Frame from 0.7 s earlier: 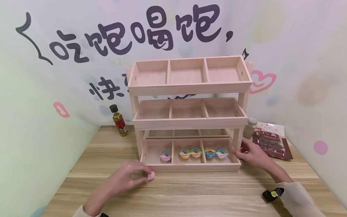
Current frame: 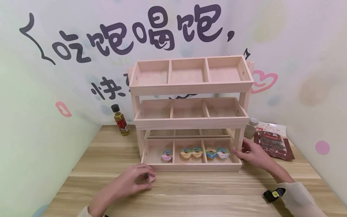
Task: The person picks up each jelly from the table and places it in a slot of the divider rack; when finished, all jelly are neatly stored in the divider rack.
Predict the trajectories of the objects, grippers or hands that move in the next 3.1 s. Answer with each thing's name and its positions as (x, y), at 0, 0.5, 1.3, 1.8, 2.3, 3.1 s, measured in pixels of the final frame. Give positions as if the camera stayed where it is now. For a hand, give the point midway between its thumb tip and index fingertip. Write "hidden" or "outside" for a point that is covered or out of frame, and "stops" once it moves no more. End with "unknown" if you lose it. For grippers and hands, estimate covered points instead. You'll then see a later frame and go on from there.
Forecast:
pink jelly cup: (151, 178) (153, 176) (158, 152) (156, 151) (155, 156) (155, 155)
left hand: (153, 181) (157, 179) (162, 153) (160, 152) (159, 157) (159, 157)

